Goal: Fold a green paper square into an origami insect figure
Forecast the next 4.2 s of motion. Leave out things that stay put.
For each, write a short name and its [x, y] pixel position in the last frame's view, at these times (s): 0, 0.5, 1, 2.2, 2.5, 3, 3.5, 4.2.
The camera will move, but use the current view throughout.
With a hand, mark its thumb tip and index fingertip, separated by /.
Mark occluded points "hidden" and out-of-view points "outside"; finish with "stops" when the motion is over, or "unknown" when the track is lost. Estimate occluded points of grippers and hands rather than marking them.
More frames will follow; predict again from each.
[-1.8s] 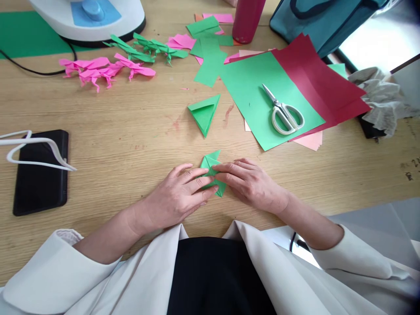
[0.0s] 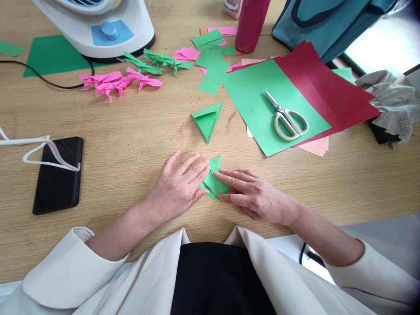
left hand: [207, 188]/[213, 171] [216, 207]/[217, 188] [216, 211]/[216, 191] [215, 211]/[213, 191] [207, 210]/[207, 192] [210, 192]/[208, 172] [192, 183]/[208, 171] [192, 192]/[207, 173]
right hand: [234, 201]/[218, 198] [234, 201]/[219, 198] [231, 198]/[214, 185] [211, 180]/[205, 166] stops

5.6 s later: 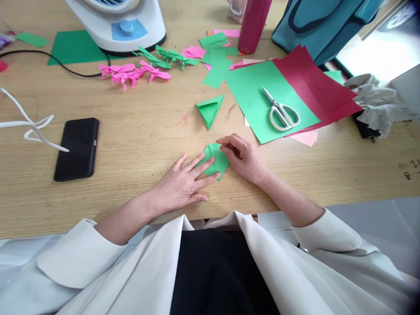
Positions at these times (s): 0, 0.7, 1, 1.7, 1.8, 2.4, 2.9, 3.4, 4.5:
green folded origami paper: [216, 161] [215, 161] [214, 161] [206, 171] [206, 171] [215, 165] [222, 175] [181, 158] [185, 158]
left hand: [209, 200]/[220, 175] [206, 197]/[220, 182] [206, 195]/[220, 182] [193, 169]/[197, 158] [199, 169]/[195, 156] [212, 157]/[211, 160] [221, 167]/[214, 175] [179, 148]/[174, 163] [177, 144]/[172, 159]
right hand: [225, 148]/[217, 145] [224, 147]/[220, 147] [216, 155]/[218, 154] [216, 161]/[215, 160] [216, 163]/[215, 161] [228, 152]/[228, 144] [221, 162]/[226, 167] [185, 144]/[193, 152] [178, 138]/[193, 146]

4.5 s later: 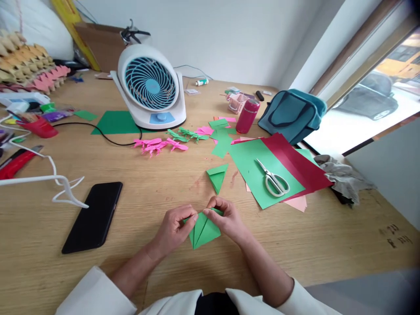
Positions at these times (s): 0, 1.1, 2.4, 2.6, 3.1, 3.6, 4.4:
green folded origami paper: [204, 228] [208, 225] [201, 205] [200, 203] [189, 196] [192, 199] [189, 212]
left hand: [197, 214]/[191, 228] [207, 224]/[205, 217] [207, 221]/[203, 217] [206, 219]/[203, 215] [202, 214]/[192, 215] [185, 199]/[179, 208] [187, 199]/[177, 211]
right hand: [201, 212]/[210, 215] [205, 214]/[214, 214] [206, 205]/[212, 209] [202, 209]/[208, 212] [196, 216]/[205, 217] [197, 216]/[208, 219] [194, 224]/[204, 224]

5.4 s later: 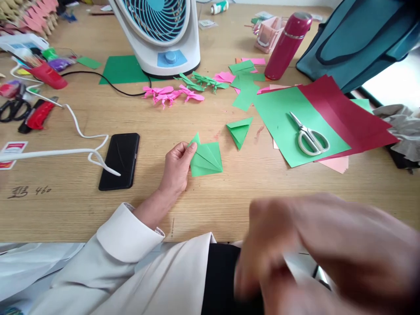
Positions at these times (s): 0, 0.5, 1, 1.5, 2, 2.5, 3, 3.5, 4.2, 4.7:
green folded origami paper: [205, 157] [206, 162] [212, 164] [213, 176] [215, 178] [222, 162] [211, 161] [213, 171] [220, 177] [220, 179]
left hand: [199, 142]/[188, 158] [200, 145]/[187, 159] [210, 151]/[203, 160] [218, 162]/[205, 155] [215, 160]/[212, 161] [215, 170]/[224, 167] [206, 158]/[200, 148] [208, 169]/[206, 159] [219, 180]/[223, 174] [219, 183]/[227, 178]

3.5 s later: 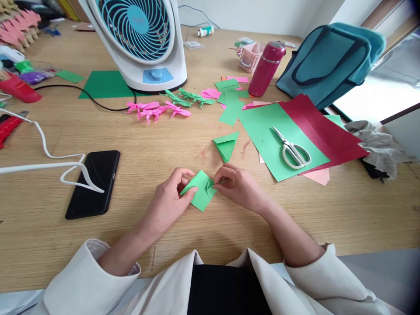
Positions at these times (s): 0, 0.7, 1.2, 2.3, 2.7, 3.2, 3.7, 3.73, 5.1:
green folded origami paper: [200, 190] [207, 197] [208, 199] [208, 197] [210, 200] stops
left hand: [195, 188]/[193, 178] [206, 199]/[211, 193] [207, 203]/[215, 197] [204, 204]/[214, 200] [209, 197]/[211, 198] [209, 196]/[210, 199] [207, 195]/[207, 198] stops
right hand: [218, 186]/[218, 187] [217, 189]/[216, 192] [221, 198]/[219, 202] [223, 205]/[220, 206] [225, 200]/[223, 204] [225, 197]/[223, 200] [224, 194]/[224, 197] [224, 193]/[224, 197] [222, 191]/[227, 199]

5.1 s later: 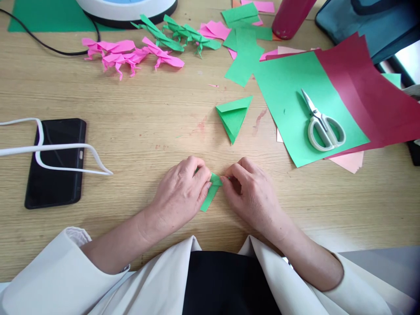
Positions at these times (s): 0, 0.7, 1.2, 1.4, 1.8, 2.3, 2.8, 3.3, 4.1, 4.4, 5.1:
green folded origami paper: [211, 189] [210, 190] [205, 186] [205, 185] [206, 185] [205, 184] [205, 184] [204, 185] [202, 199] [200, 176] [208, 161]
left hand: [206, 180]/[205, 183] [200, 180]/[210, 180] [189, 194]/[216, 185] [188, 194]/[216, 185] [194, 200]/[215, 185] [192, 198]/[215, 184] [198, 203]/[214, 184] [203, 208]/[214, 183] [209, 184]/[209, 177] [221, 167]/[215, 158] [219, 138]/[202, 144]
right hand: [224, 177]/[230, 188] [229, 177]/[229, 182] [229, 176]/[229, 181] [233, 183]/[225, 183] [226, 203]/[214, 186] [223, 202]/[217, 185] [223, 202]/[225, 185] [221, 199]/[224, 175] [227, 199]/[221, 174] [233, 160]/[224, 145] [205, 148]/[217, 157]

